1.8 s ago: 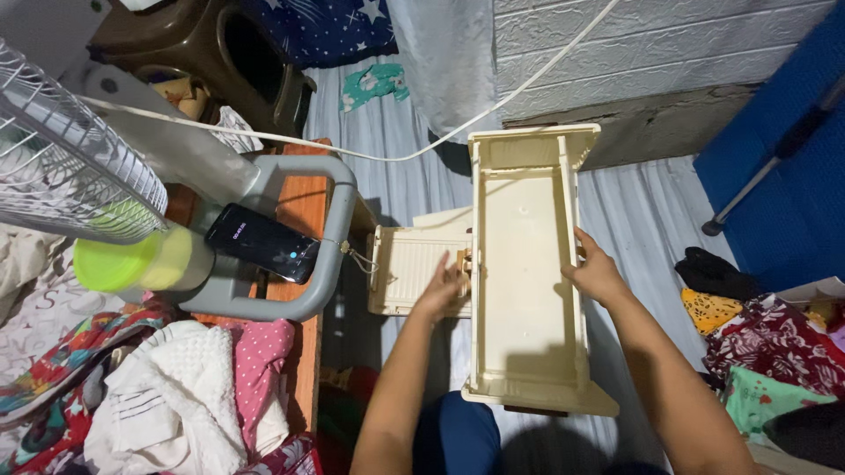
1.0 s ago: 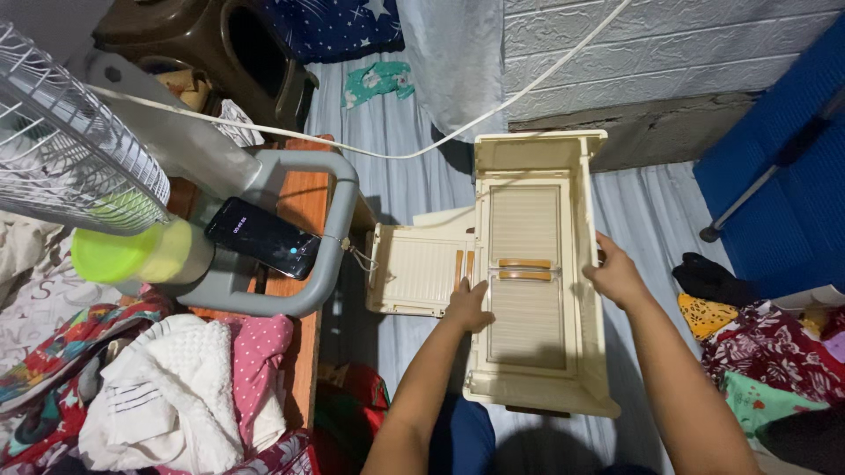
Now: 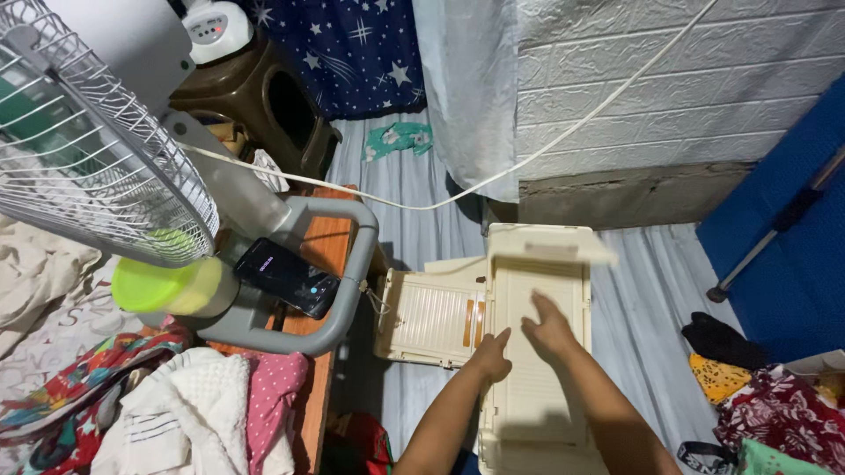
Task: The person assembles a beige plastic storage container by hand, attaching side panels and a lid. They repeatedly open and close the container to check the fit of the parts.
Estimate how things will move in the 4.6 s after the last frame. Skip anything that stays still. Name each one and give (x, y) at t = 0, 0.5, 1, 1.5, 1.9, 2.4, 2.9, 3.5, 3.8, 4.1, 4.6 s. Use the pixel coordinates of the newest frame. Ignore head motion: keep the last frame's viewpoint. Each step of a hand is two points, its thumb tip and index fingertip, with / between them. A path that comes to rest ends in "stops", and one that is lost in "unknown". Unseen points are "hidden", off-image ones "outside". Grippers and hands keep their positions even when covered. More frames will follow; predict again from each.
beige folding storage box with brown handles: (539, 348) (539, 348) (542, 334) (550, 324) (557, 335) (559, 320) (547, 337) (538, 342) (528, 337) (502, 346) (474, 326)
left hand: (506, 365)/(508, 326) (493, 353)/(504, 321) (490, 345)/(496, 309) (504, 355)/(504, 359) (506, 338)/(507, 350) (514, 339)/(524, 341) (531, 393)/(522, 374) (489, 388)/(509, 377) (491, 387)/(496, 371) (449, 354)/(474, 356) (462, 356)/(454, 348)
right hand: (524, 319)/(535, 291) (566, 351)/(572, 321) (558, 436)/(545, 414) (577, 354)/(568, 343) (595, 314)/(587, 303) (601, 302)/(649, 275) (596, 334)/(611, 332) (576, 345)/(589, 335) (565, 354)/(579, 326) (556, 365)/(560, 316) (531, 320)/(537, 286)

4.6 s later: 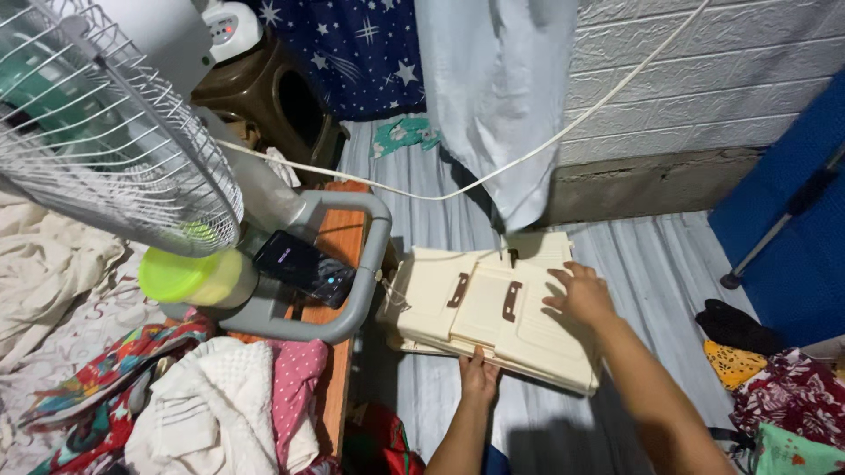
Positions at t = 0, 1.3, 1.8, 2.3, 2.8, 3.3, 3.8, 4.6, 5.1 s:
beige folding storage box with brown handles: (491, 310) (511, 318) stops
beige folding storage box with brown handles: hidden outside outside outside outside outside outside outside (844, 465)
left hand: (478, 342)/(469, 334) (632, 358)/(637, 358) outside outside outside/(708, 428) (706, 416)/(698, 379) (602, 381)/(608, 323) (635, 334)/(644, 282) (628, 359)/(629, 295)
right hand: (546, 303)/(551, 270) (644, 364)/(654, 337) outside outside outside outside (792, 335)/(761, 320) outside outside

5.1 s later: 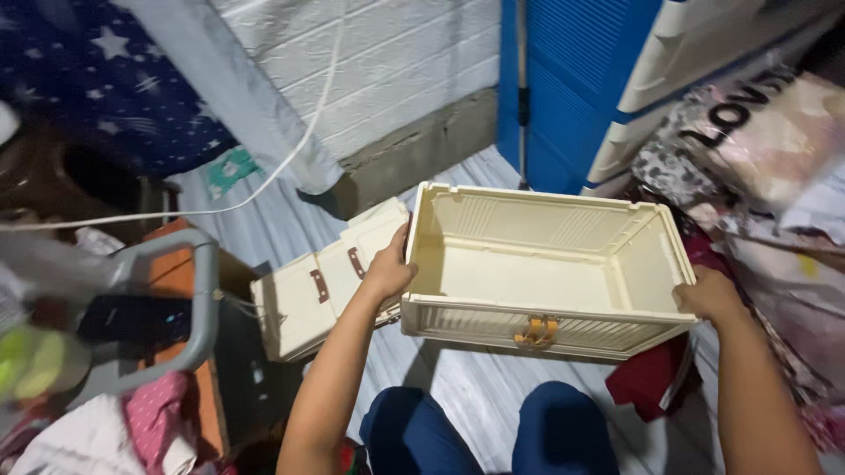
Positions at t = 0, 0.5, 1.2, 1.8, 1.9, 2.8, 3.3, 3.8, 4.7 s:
beige folding storage box with brown handles: (544, 273) (405, 226) (357, 234) (362, 223) (361, 222) (362, 223) (362, 229) stops
left hand: (413, 267)/(404, 222) (277, 268)/(257, 234) (296, 274)/(268, 251) (400, 254)/(389, 260) (397, 250)/(387, 256) (370, 268)/(370, 269) (390, 257)/(388, 239) (462, 212)/(455, 216) (466, 213)/(461, 211)
right hand: (677, 288)/(681, 275) (531, 201)/(535, 189) (462, 181)/(465, 165) (425, 230)/(421, 207) (404, 250)/(403, 238) (389, 257)/(390, 247) (468, 187)/(469, 183) (467, 191)/(465, 186) (468, 194)/(466, 193)

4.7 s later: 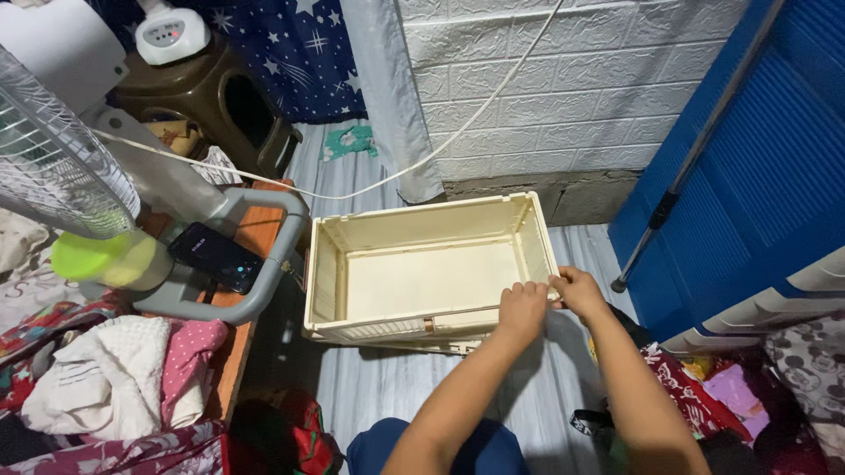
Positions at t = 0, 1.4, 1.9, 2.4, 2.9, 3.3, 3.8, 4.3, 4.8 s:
beige folding storage box with brown handles: (428, 272) (426, 267) (415, 274) (414, 271) (416, 274) (416, 277) stops
left hand: (542, 300)/(537, 294) (545, 299)/(536, 298) (522, 278)/(509, 277) (518, 287)/(512, 262) (500, 210)/(500, 194) (492, 208)/(493, 210) (490, 209)/(493, 211) (504, 223)/(507, 223) (493, 244)/(500, 235)
right hand: (551, 278)/(549, 274) (548, 273)/(543, 269) (545, 287)/(541, 277) (532, 268)/(548, 249) (512, 209)/(522, 182) (517, 209)/(519, 201) (516, 210)/(516, 195) (526, 206)/(525, 201) (524, 201)/(526, 194)

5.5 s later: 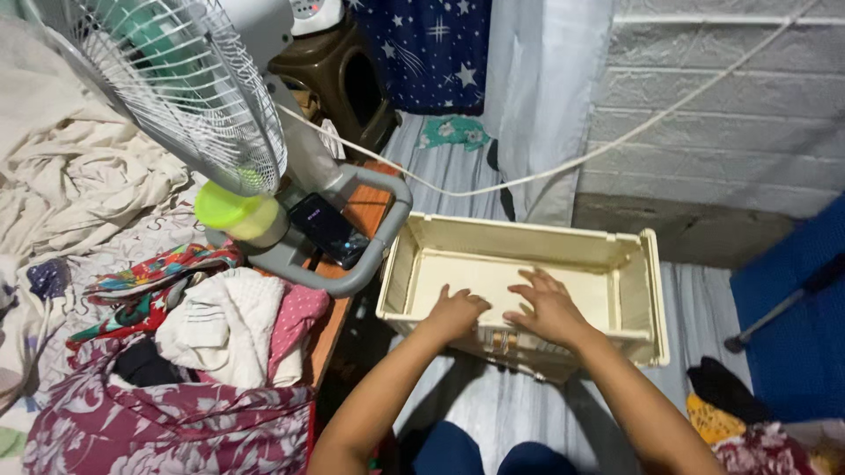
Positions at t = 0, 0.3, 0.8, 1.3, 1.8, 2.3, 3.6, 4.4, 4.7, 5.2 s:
beige folding storage box with brown handles: (522, 288) (526, 285) (554, 289) (553, 291) (557, 291) (556, 293) (562, 288) (558, 287) (560, 287) (563, 304)
left hand: (479, 334)/(488, 311) (489, 326)/(489, 320) (429, 293)/(427, 258) (427, 299)/(419, 253) (429, 291)/(422, 245) (426, 290)/(421, 244) (436, 279)/(420, 251) (434, 286)/(428, 249) (437, 271)/(427, 236) (440, 236)/(437, 220)
right hand: (508, 319)/(511, 289) (524, 327)/(521, 316) (549, 330)/(550, 315) (460, 337)/(479, 330) (440, 336)/(453, 325) (430, 329)/(441, 323) (431, 314)/(440, 310) (433, 319)/(442, 316) (441, 320)/(450, 316) (454, 238)/(456, 213)

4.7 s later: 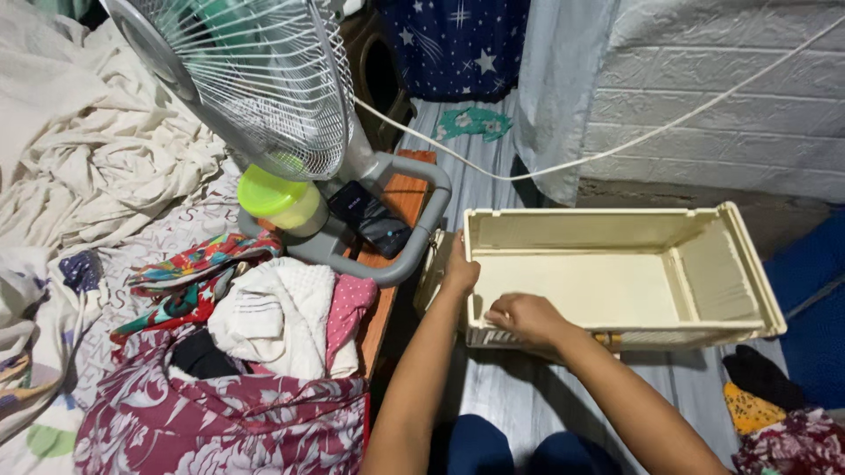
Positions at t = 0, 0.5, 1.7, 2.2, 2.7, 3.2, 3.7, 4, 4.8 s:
beige folding storage box with brown handles: (610, 280) (609, 297) (609, 301) (615, 300) (612, 303) (613, 304) (616, 302) (614, 315) (621, 311)
left hand: (474, 265)/(462, 229) (476, 230)/(471, 213) (472, 242)/(468, 208) (468, 244)/(463, 210) (467, 245)/(460, 209) (466, 246)/(458, 211) (474, 277)/(463, 249) (478, 280)/(468, 252) (476, 277)/(469, 252)
right hand: (490, 315)/(497, 310) (494, 231)/(495, 206) (502, 239)/(508, 239) (503, 252)/(502, 247) (521, 321)/(515, 297) (531, 352)/(516, 327) (513, 326)/(502, 304) (472, 325)/(484, 314) (487, 307)/(494, 291)

